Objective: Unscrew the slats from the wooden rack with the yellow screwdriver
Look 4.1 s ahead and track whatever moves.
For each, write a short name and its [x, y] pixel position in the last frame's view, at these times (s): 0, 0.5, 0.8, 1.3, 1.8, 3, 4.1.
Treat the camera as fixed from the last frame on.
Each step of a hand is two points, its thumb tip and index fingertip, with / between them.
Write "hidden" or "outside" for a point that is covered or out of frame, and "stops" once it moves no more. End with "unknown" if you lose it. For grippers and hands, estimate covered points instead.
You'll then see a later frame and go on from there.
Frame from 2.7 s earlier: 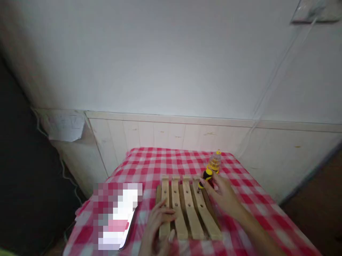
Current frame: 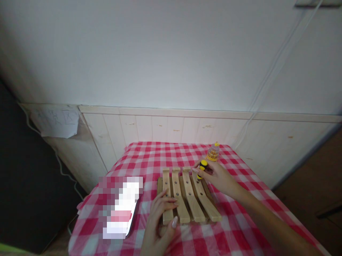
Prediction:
right hand: [195, 167]/[194, 170] [202, 162]/[200, 176] [199, 163]/[197, 169] [199, 159]/[208, 168] [204, 164]/[204, 174] [210, 159]/[199, 169] [212, 159]/[202, 171]

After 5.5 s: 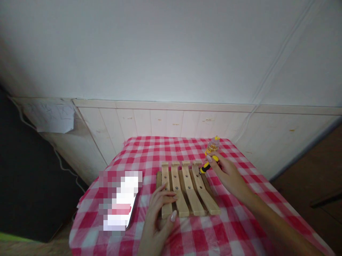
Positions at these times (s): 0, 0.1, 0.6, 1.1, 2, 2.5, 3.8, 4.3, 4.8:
yellow and black screwdriver: [208, 165] [207, 166] [203, 164] [202, 165] [206, 167] [204, 165] [219, 158] [209, 164] [211, 163]
left hand: [173, 208]/[175, 199] [172, 209]/[174, 197] [222, 230]/[213, 195] [211, 215]/[209, 193] [202, 209]/[209, 194] [203, 210]/[209, 194] [203, 212]/[209, 195] stops
right hand: [207, 157]/[206, 164] [205, 159]/[204, 164] [200, 155]/[203, 165] [199, 158]/[197, 162] [209, 158]/[200, 160] [205, 159]/[198, 166] [215, 150]/[220, 154] [207, 158]/[207, 160] [213, 154]/[211, 157]

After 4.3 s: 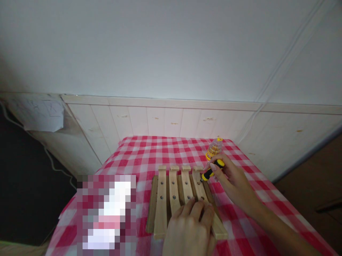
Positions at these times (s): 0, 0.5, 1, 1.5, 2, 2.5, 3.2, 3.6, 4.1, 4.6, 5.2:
yellow and black screwdriver: [212, 171] [213, 169] [215, 169] [210, 169] [209, 169] [211, 170] [210, 169] [221, 165] [226, 171] stops
left hand: [205, 229]/[211, 207] [206, 229]/[212, 207] [206, 229]/[212, 207] [205, 229]/[211, 206] [205, 227]/[211, 206] [204, 228]/[211, 206] [208, 230]/[211, 206] [232, 233]/[215, 206] [198, 186]/[202, 198] [200, 189]/[204, 186] [191, 185]/[200, 197]
right hand: [210, 163]/[209, 166] [217, 159]/[213, 162] [220, 159]/[216, 164] [208, 161]/[208, 166] [209, 163]/[207, 168] [211, 162]/[209, 167] [208, 161]/[208, 165] [231, 152]/[221, 155] [235, 156]/[225, 159] [235, 155]/[224, 160] [236, 158]/[227, 165]

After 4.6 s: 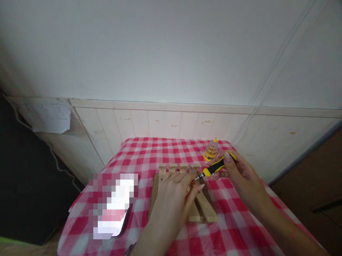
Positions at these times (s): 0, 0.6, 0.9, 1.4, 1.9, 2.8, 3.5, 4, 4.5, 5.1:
yellow and black screwdriver: [216, 166] [217, 168] [219, 166] [206, 165] [204, 165] [200, 168] [201, 168] [204, 167] [199, 169] [206, 171]
left hand: [196, 184]/[199, 181] [188, 180]/[195, 190] [194, 183]/[198, 189] [204, 207]/[203, 199] [203, 207]/[203, 198] stops
right hand: [224, 152]/[216, 157] [225, 154]/[218, 162] [221, 155]/[218, 155] [200, 162]/[202, 164] [196, 164]/[200, 165] [199, 161]/[197, 166] [199, 162]/[200, 170] [202, 152]/[200, 162] [200, 164]/[193, 169] [204, 161]/[209, 170]

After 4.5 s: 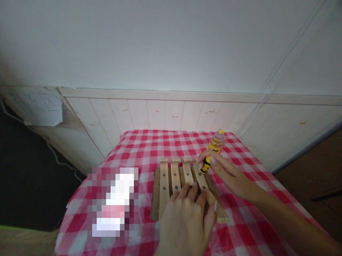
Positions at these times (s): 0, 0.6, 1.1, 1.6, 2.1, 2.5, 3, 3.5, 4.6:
yellow and black screwdriver: [207, 164] [214, 166] [216, 164] [223, 164] [223, 180] [220, 179] [217, 181] [216, 178] [216, 175]
left hand: [208, 203]/[208, 194] [208, 203]/[208, 194] [215, 219]/[213, 194] [209, 212]/[210, 194] [209, 214]/[210, 195] stops
right hand: [208, 158]/[199, 164] [211, 155]/[216, 165] [208, 150]/[214, 165] [220, 151]/[227, 168] [215, 165]/[230, 182] [213, 166]/[226, 180] [207, 171]/[221, 182] [211, 176]/[211, 180] [215, 156]/[211, 164]

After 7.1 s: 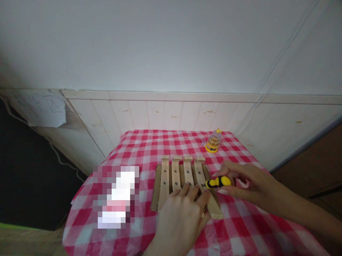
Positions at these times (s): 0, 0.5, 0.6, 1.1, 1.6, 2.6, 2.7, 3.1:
yellow and black screwdriver: [217, 183] [217, 174] [218, 176] [219, 182] [221, 181] [220, 177] [219, 176] [215, 181]
right hand: [217, 184]/[220, 184] [222, 166]/[215, 160] [224, 172]/[213, 164] [209, 171]/[218, 179] [221, 174]/[216, 189] [211, 168]/[216, 182] [220, 172]/[215, 180] [212, 179]/[208, 182]

